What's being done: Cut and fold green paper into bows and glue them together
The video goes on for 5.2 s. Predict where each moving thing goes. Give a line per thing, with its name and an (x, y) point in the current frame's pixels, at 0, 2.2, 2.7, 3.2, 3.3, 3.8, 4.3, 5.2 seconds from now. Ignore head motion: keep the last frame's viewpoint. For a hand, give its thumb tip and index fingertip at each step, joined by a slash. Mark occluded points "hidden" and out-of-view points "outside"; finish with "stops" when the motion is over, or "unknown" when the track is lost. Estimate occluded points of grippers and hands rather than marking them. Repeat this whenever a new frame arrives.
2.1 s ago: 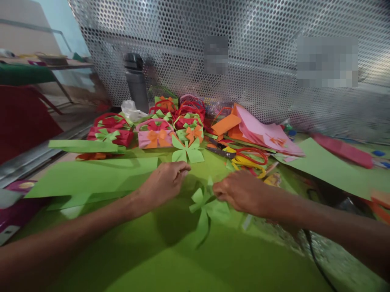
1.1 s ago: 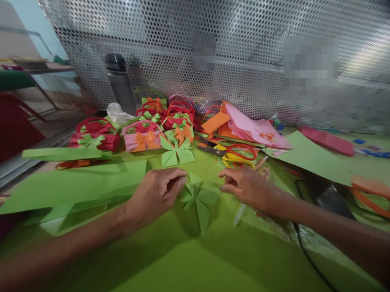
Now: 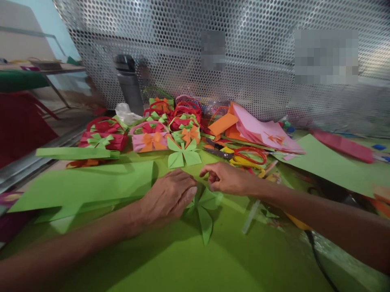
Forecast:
yellow hot glue gun: (296, 221) (325, 188) (263, 179) (245, 203) (246, 205) (243, 212) stops
right hand: (213, 186)/(199, 178) (319, 200)/(313, 217) (262, 208)/(249, 189) (241, 230)/(240, 227) (240, 232)/(239, 231) (237, 242)/(242, 240) (237, 242)/(235, 228) (238, 241)/(237, 225)

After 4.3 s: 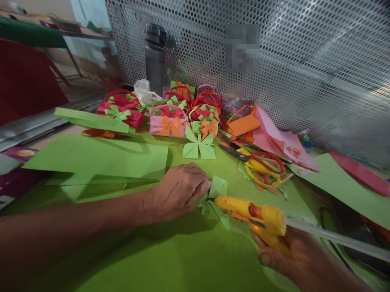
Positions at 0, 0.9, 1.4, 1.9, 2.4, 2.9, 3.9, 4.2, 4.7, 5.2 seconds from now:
yellow hot glue gun: (258, 217) (260, 218) (261, 221) (259, 218) (258, 216) (257, 218) (296, 193) (285, 198) (288, 213) (299, 223)
right hand: (252, 247)/(245, 231) (254, 247)/(248, 229) (255, 247)/(256, 245) (255, 242)/(263, 249) (253, 244)/(260, 250) (255, 244)/(248, 231) (308, 214)/(308, 182) (307, 215)/(295, 196) (275, 211)/(264, 198) (232, 195)/(226, 187)

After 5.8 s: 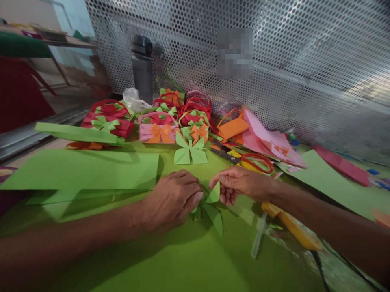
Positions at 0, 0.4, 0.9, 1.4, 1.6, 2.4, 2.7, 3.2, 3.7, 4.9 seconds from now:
left hand: (202, 194)/(202, 200) (202, 194)/(201, 201) (201, 194)/(197, 201) (201, 192)/(200, 199) (201, 193)/(202, 200) (196, 200)/(205, 205) (196, 203)/(203, 207) (195, 206)/(204, 207) (195, 204)/(202, 208) (194, 204)/(200, 207)
right hand: (213, 179)/(211, 191) (209, 194)/(208, 198) (208, 193)/(206, 198) (210, 199)/(214, 199) (214, 199)/(216, 201) (213, 197)/(213, 198) (213, 198)/(214, 198) (211, 196)/(210, 198) (225, 201)/(221, 198) (241, 236)/(216, 216)

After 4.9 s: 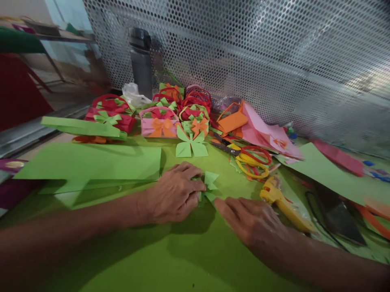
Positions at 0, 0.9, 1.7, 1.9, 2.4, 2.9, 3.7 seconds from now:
right hand: (240, 221)/(217, 204) (234, 210)/(219, 211) (220, 199)/(221, 203) (215, 196)/(219, 202) (216, 197)/(219, 199) (214, 196)/(219, 202) (215, 194)/(222, 203)

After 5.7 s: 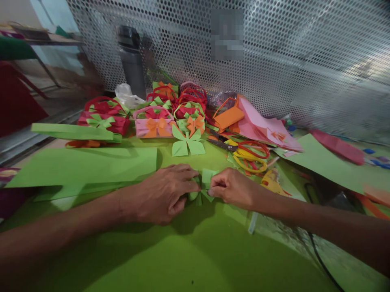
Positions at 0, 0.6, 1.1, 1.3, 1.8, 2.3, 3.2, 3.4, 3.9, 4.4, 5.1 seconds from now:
right hand: (210, 192)/(219, 199) (211, 192)/(220, 197) (209, 193)/(219, 197) (218, 175)/(228, 186) (224, 178)/(224, 184) (206, 176)/(201, 178) (212, 184)/(214, 185) (214, 182)/(216, 185) (212, 184)/(216, 186) (212, 183)/(215, 187) (214, 191)/(210, 182)

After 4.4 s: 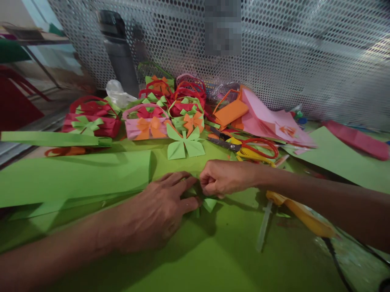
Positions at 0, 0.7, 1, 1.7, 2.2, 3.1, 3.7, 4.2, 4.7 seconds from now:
right hand: (212, 192)/(215, 196) (214, 203)/(210, 190) (203, 242)/(204, 203) (201, 234)/(204, 206) (203, 230)/(205, 208) (226, 172)/(219, 174) (212, 197)/(205, 199) (211, 193)/(214, 193) (219, 191)/(211, 198)

